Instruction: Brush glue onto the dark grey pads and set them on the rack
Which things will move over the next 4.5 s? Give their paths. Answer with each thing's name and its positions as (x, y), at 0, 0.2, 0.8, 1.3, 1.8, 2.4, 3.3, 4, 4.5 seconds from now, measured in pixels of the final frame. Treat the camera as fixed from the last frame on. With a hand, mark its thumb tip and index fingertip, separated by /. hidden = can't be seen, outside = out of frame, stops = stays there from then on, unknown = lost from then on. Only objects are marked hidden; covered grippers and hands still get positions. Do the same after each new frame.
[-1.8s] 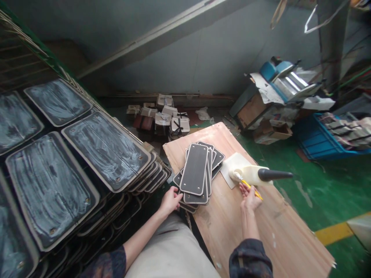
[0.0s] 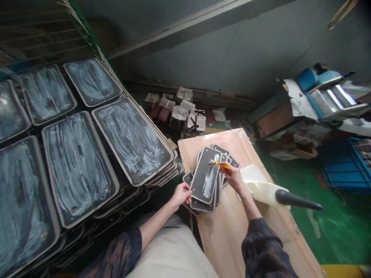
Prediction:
yellow-handled glue brush: (221, 165) (222, 153) (214, 154) (205, 198) (223, 154) (221, 160) (221, 170) (231, 199) (240, 191)
left hand: (195, 191)/(190, 191) (195, 191)/(190, 191) (193, 190)/(190, 190) (192, 192)/(191, 190) (193, 192)/(191, 190) (195, 192)/(192, 189) (196, 192)/(192, 190) (198, 195)/(196, 191) (202, 190)/(197, 188)
right hand: (222, 167)/(219, 166) (219, 155)/(216, 154) (213, 157)/(210, 155) (209, 199)/(205, 198) (222, 156)/(219, 155) (221, 163)/(217, 160) (221, 173)/(218, 170) (232, 207)/(229, 199) (234, 199)/(232, 189)

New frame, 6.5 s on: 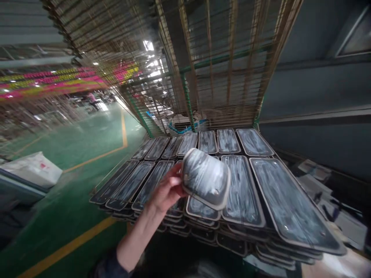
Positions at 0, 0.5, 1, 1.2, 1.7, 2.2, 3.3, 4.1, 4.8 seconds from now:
dark grey pad with pale border: (206, 178) (173, 184) (179, 182) (179, 182) hidden hidden hidden hidden hidden
left hand: (183, 179)/(187, 165) (153, 199)/(155, 193) outside outside outside outside outside outside outside

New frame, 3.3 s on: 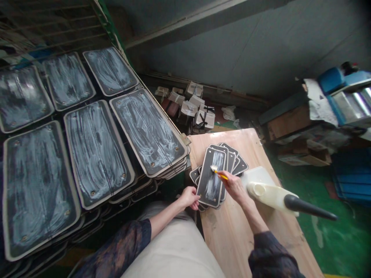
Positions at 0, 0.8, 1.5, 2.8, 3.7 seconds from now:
yellow-handled glue brush: (220, 174) (213, 167) (221, 196) (221, 183) (224, 212)
right hand: (219, 177)/(216, 174) (213, 169)/(211, 167) (223, 196)/(220, 195) (226, 183)/(223, 183) (227, 211)/(223, 213)

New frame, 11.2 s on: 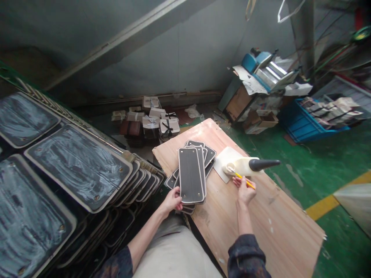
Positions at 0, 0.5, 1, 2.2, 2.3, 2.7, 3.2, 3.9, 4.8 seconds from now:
yellow-handled glue brush: (242, 178) (226, 172) (196, 158) (189, 159) (189, 164) (187, 195) (186, 153) (186, 162) (197, 172)
left hand: (184, 199)/(183, 195) (181, 201)/(180, 199) (181, 198)/(178, 200) stops
right hand: (244, 176)/(245, 180) (227, 175)/(228, 172) (197, 159)/(193, 158) (191, 161)/(188, 159) (191, 167)/(188, 166) (188, 197)/(185, 198) (185, 154)/(183, 153) (188, 166)/(187, 165) (199, 175)/(197, 172)

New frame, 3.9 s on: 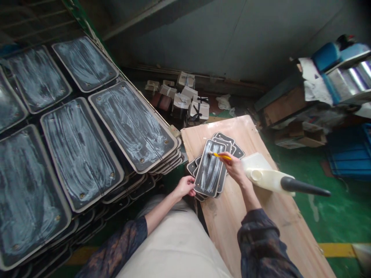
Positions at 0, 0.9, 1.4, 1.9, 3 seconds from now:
yellow-handled glue brush: (220, 156) (228, 169) (220, 153) (227, 159) (221, 210)
right hand: (221, 161)/(218, 158) (230, 173)/(227, 169) (222, 156)/(217, 152) (226, 162)/(223, 159) (226, 215)/(220, 210)

